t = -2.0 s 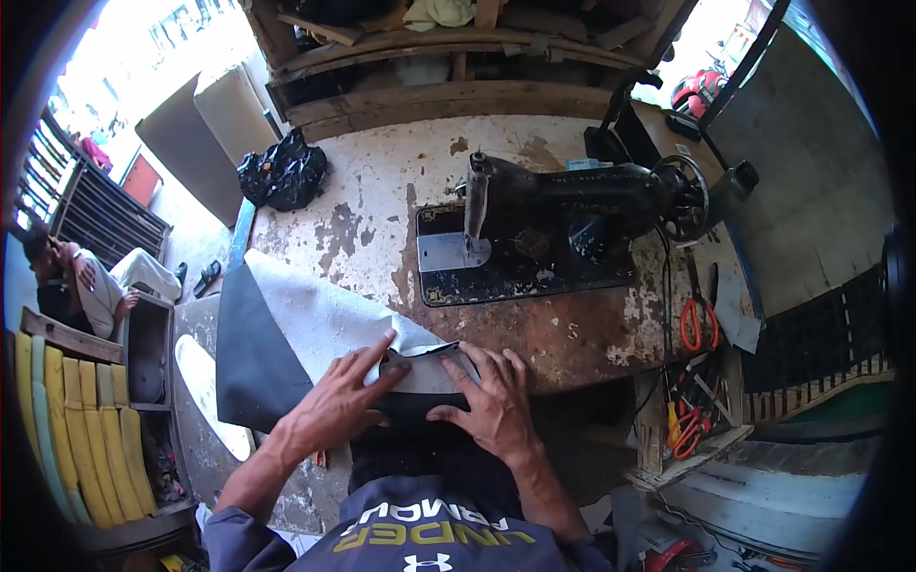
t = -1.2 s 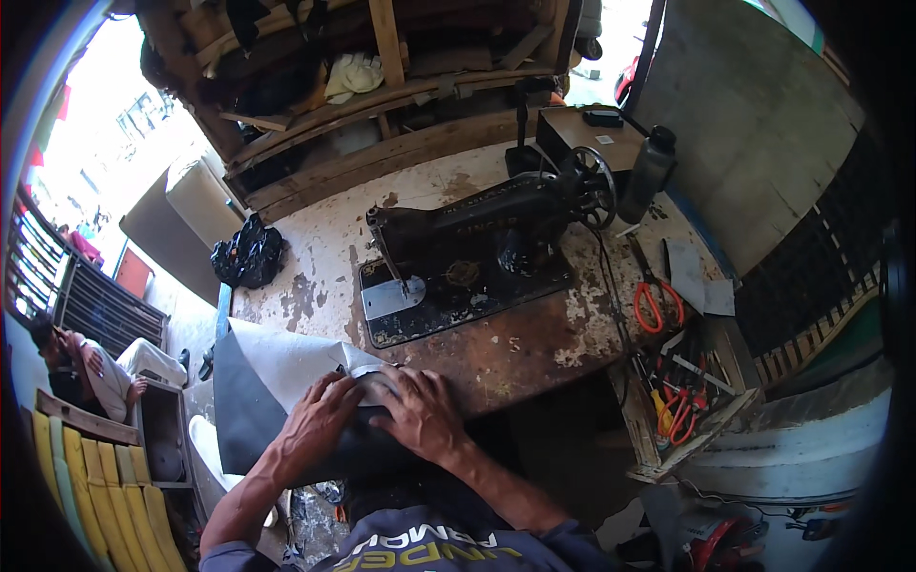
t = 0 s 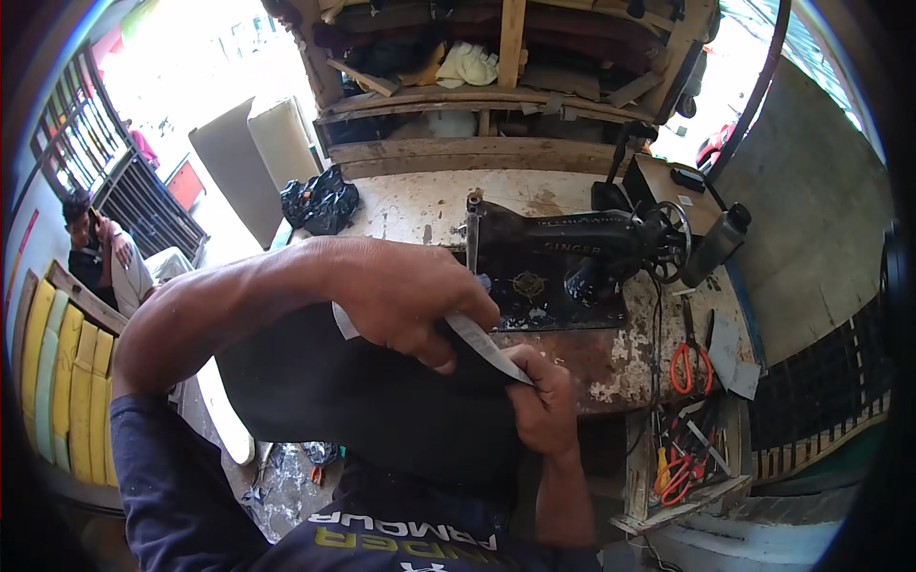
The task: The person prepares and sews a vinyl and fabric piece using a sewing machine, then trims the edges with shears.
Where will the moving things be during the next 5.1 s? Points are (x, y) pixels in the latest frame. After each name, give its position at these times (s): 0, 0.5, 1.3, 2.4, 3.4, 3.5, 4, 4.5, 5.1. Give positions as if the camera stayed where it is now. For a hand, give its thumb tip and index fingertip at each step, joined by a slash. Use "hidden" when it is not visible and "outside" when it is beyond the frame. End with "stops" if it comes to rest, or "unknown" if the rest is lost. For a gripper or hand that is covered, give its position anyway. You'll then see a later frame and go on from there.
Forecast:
large black vinyl panel with white backing: (379, 393) (399, 406) (395, 410) (404, 369) (410, 340) (412, 335) (413, 339) (401, 341) (400, 353)
left hand: (440, 368)/(458, 338) (456, 359)/(452, 368) (439, 409)/(435, 402) (368, 335)/(374, 327) (449, 363)/(472, 332) (451, 356)/(474, 326) (452, 348)/(478, 321) stops
right hand: (508, 384)/(493, 373) (505, 399)/(490, 387) (481, 407)/(481, 389) (455, 345)/(460, 341) (478, 313)/(492, 310) (485, 308)/(495, 294) (492, 312)/(503, 284) (496, 232)/(488, 235) (509, 295)/(509, 302)

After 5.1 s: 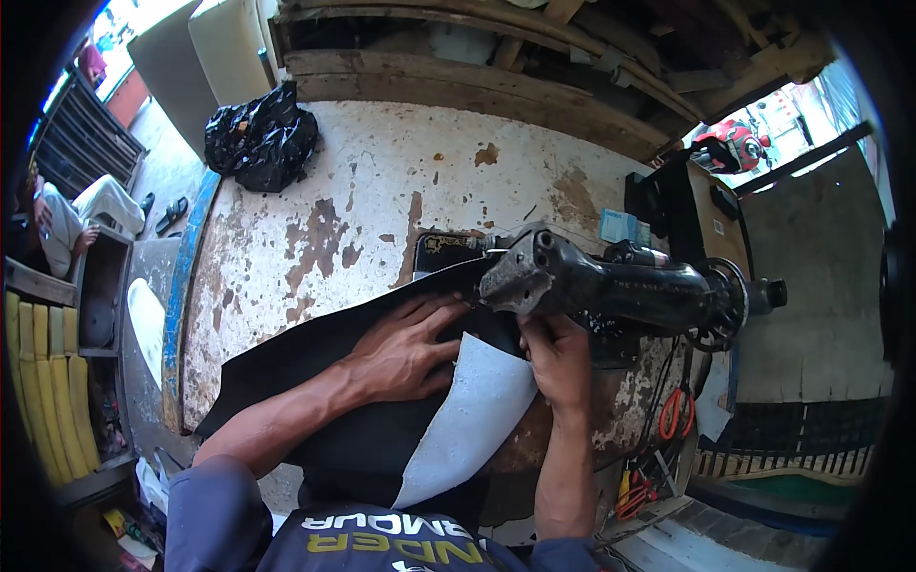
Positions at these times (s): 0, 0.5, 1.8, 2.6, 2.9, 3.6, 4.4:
large black vinyl panel with white backing: (379, 400) (380, 390) (306, 256) (314, 345) (341, 331) (344, 364) (344, 364)
long vinyl strip with white backing: hidden hidden hidden hidden hidden (657, 561) (422, 493)
left hand: (446, 370)/(477, 341) (448, 365)/(467, 344) (250, 483)/(253, 481) (256, 408)/(250, 360) (267, 391)/(265, 346) outside/(494, 556) (266, 427)/(244, 368)
right hand: (522, 316)/(518, 322) (557, 241)/(513, 236) (319, 354)/(312, 302) (318, 451)/(326, 408) (521, 491)/(532, 480) (658, 554)/(676, 548) (574, 530)/(582, 503)

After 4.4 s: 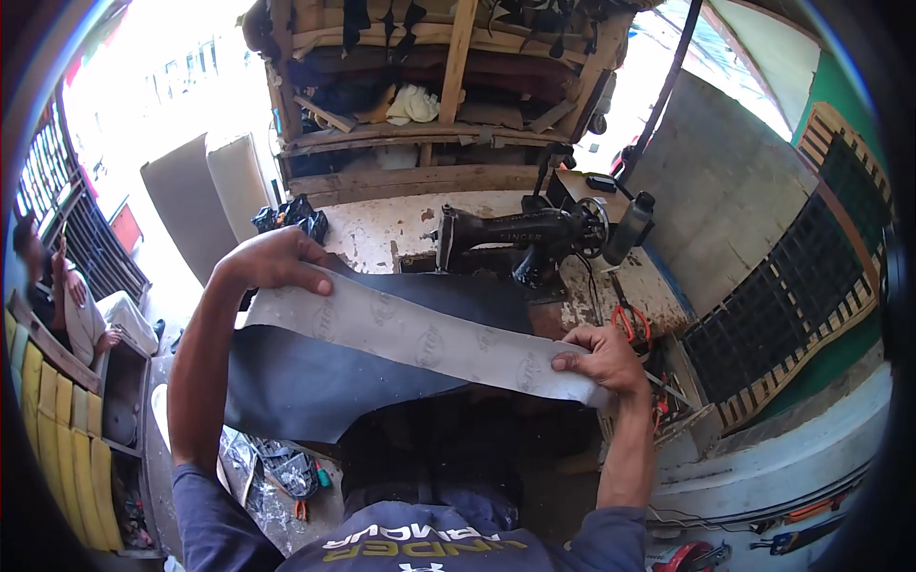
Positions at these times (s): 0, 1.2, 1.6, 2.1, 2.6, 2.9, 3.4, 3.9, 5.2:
large black vinyl panel with white backing: (358, 357) (358, 357) (370, 367) (369, 370) (367, 374) (365, 373) (364, 372) (363, 373) (372, 383)
long vinyl strip with white backing: (422, 336) (439, 345) (456, 325) (459, 333) (464, 338) (464, 336) (461, 333) (461, 330) (444, 326)
left hand: (332, 296)/(318, 285) (432, 340)/(425, 337) (478, 324)/(477, 323) (482, 323)/(481, 317) (481, 332)/(479, 327) (475, 326)/(473, 321) (477, 320)/(471, 314) (471, 311)/(461, 312) (443, 310)/(432, 317)
right hand: (548, 366)/(549, 358) (476, 357)/(476, 347) (495, 348)/(494, 337) (488, 348)/(491, 336) (489, 365)/(490, 351) (490, 366)/(492, 354) (490, 349)/(489, 325) (487, 344)/(487, 327) (486, 335)/(477, 312)

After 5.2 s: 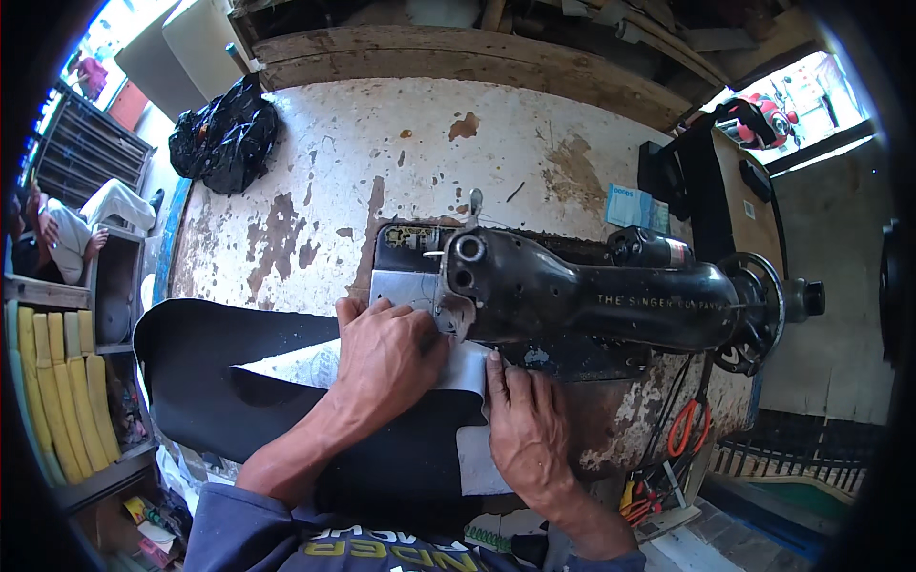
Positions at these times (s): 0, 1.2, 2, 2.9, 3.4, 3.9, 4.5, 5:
large black vinyl panel with white backing: (322, 408) (302, 409) (283, 409) (257, 403) (257, 406) (247, 402) (244, 395) (239, 398)
long vinyl strip with white backing: (437, 369) (389, 367) (365, 364) (311, 355) (304, 357) (300, 365) (292, 389) (283, 388)
left hand: (443, 343)/(423, 342) (350, 337)/(331, 342) (340, 326)/(322, 333) (265, 329)/(258, 323) (257, 316)/(250, 319) (240, 319)/(236, 311) (225, 294)/(216, 286) (222, 305)/(203, 289)
right hand: (498, 402)/(500, 356) (479, 383)/(445, 340) (415, 371)/(383, 334) (345, 346)/(319, 320) (319, 349)/(313, 331) (291, 325)/(272, 305) (264, 330)/(262, 317) (260, 320)/(245, 294)

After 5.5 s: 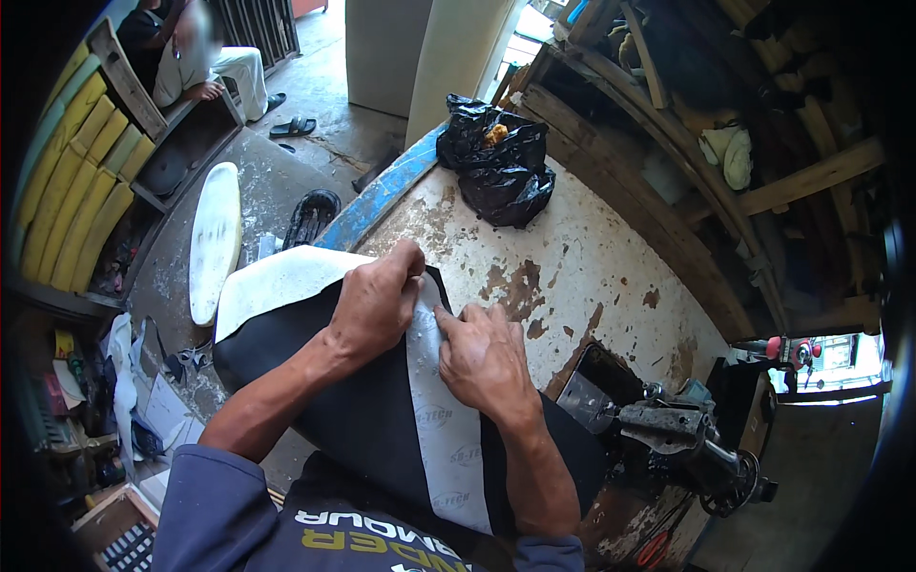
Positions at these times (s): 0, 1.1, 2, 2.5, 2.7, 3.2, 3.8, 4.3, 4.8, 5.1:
large black vinyl panel with white backing: (379, 400) (362, 365) (452, 367) (473, 384) (475, 386) (481, 395) (482, 389) stops
long vinyl strip with white backing: (444, 408) (437, 369) (511, 453) (513, 452) (515, 454) (524, 459) stops
left hand: (418, 283)/(414, 267) (413, 331)/(446, 296) (512, 420)/(559, 418) (515, 420)/(561, 417) (516, 419)/(562, 419) (523, 427)/(568, 430) stops
right hand: (450, 339)/(447, 315) (454, 343)/(461, 318) (549, 473)/(559, 465) (552, 470)/(557, 479) (552, 471)/(557, 480) (595, 446)/(603, 439) (574, 445)/(580, 443) (645, 479)/(648, 476) (757, 479)/(741, 478) (745, 503)/(734, 504)

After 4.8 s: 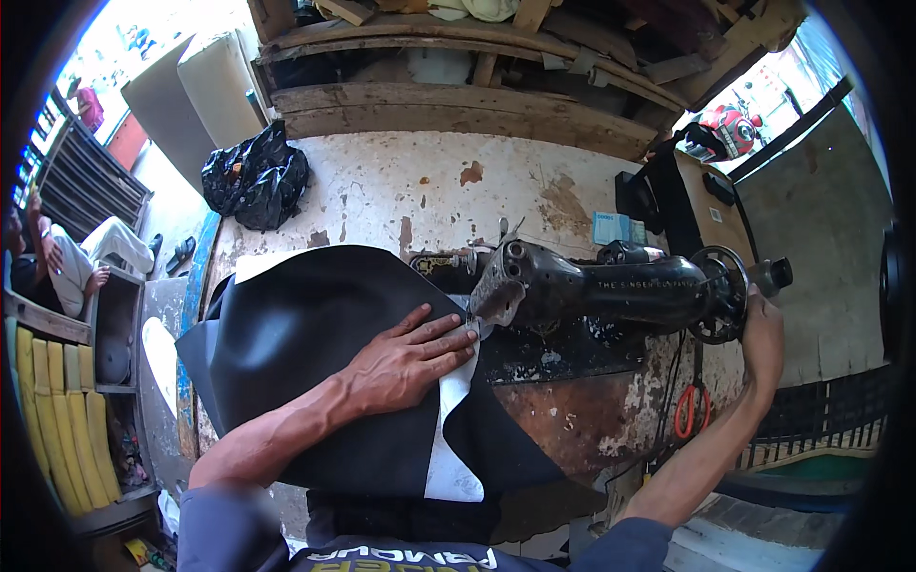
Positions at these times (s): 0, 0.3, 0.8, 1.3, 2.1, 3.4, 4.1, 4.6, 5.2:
large black vinyl panel with white backing: (346, 365) (348, 364) (351, 362) (354, 353) (351, 344) (349, 306) (352, 299) (348, 299) (340, 295)
left hand: (429, 372)/(470, 352) (427, 370)/(469, 351) (433, 369)/(469, 350) (438, 367)/(471, 345) (426, 388)/(470, 350) (429, 369)/(474, 331) (423, 367)/(465, 335) (432, 382)/(462, 349) (443, 387)/(468, 350)
right hand: (756, 270)/(739, 281) (759, 306)/(751, 314) (506, 237)/(482, 234) (517, 271)/(505, 256) (478, 417)/(478, 384) (454, 435)/(451, 397) (438, 452)/(456, 413) (441, 456)/(438, 416) (417, 461)/(425, 412)

